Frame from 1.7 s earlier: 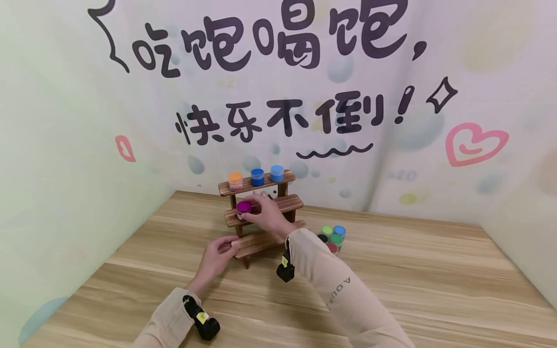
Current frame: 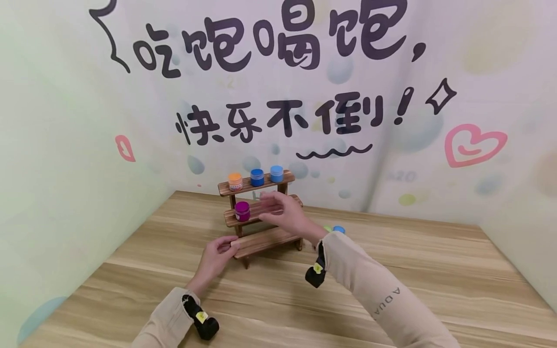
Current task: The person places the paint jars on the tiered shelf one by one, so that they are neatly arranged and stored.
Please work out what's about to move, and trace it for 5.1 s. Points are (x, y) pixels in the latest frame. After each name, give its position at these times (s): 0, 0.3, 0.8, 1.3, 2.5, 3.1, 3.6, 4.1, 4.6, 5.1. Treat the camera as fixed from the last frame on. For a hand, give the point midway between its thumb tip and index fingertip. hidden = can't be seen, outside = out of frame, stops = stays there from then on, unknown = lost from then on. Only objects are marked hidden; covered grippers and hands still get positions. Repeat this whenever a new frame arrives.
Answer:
light blue paint jar: (339, 230) (339, 230) (339, 230) (339, 230) (339, 232) (349, 239) (351, 246) (353, 246) (353, 243) (347, 237)
right hand: (259, 207) (277, 206) (313, 215) (336, 221) (336, 227) (344, 233) (347, 239) (348, 243) (348, 241) (341, 234)

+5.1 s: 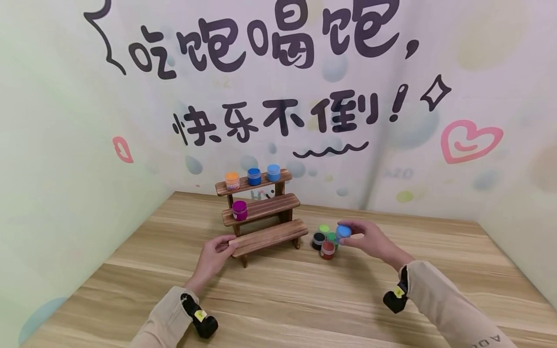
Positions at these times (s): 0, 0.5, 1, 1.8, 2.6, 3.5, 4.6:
light blue paint jar: (343, 235) (310, 233) (282, 206) (264, 201) stops
right hand: (337, 232) (304, 229) (278, 204) (260, 199) (259, 202) (270, 204) (331, 227)

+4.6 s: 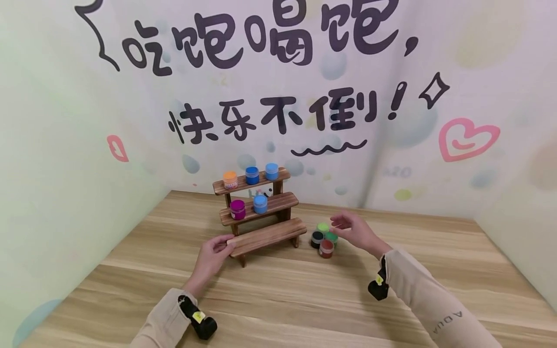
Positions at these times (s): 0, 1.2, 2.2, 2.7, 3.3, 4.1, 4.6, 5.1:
green paint jar: (332, 238) (333, 238) (341, 244) (342, 241) (327, 230) (291, 203) (282, 198) (280, 198)
right hand: (329, 225) (333, 237) (337, 242) (339, 239) (324, 227) (288, 199) (279, 194) (277, 195)

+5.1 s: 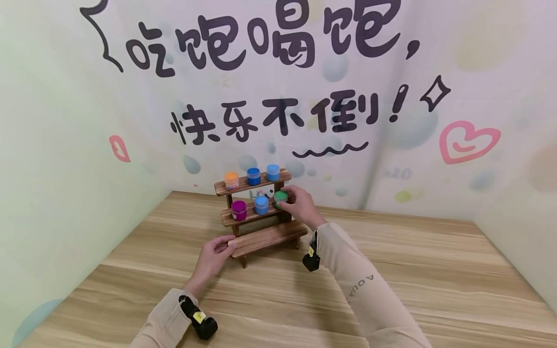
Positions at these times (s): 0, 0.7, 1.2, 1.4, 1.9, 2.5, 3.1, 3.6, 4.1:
red-brown paint jar: (327, 250) (327, 250) (327, 250) (327, 250) (327, 250) (328, 250) (336, 248) (338, 248) (340, 244)
right hand: (278, 196) (281, 196) (296, 202) (307, 211) (324, 234) (325, 247) (334, 246) stops

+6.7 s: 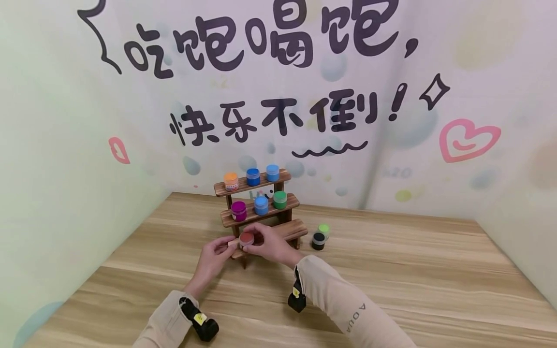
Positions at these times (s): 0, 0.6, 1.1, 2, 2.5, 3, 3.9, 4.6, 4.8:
lime green paint jar: (324, 231) (324, 231) (324, 231) (324, 231) (323, 230) (324, 231) (334, 239) stops
right hand: (243, 239) (245, 239) (268, 236) (321, 219) (324, 225) (321, 226) (331, 235) (332, 240) (332, 241)

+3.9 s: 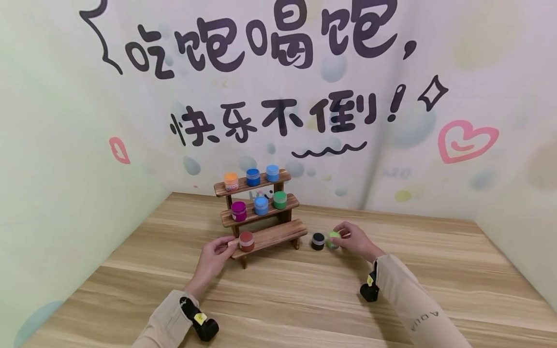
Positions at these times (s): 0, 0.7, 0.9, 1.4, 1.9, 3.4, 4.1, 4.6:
lime green paint jar: (333, 239) (334, 243) (334, 243) (336, 241) (333, 235) (270, 232) stops
right hand: (331, 235) (332, 240) (331, 241) (334, 239) (329, 233) (268, 229) (268, 232) (279, 229)

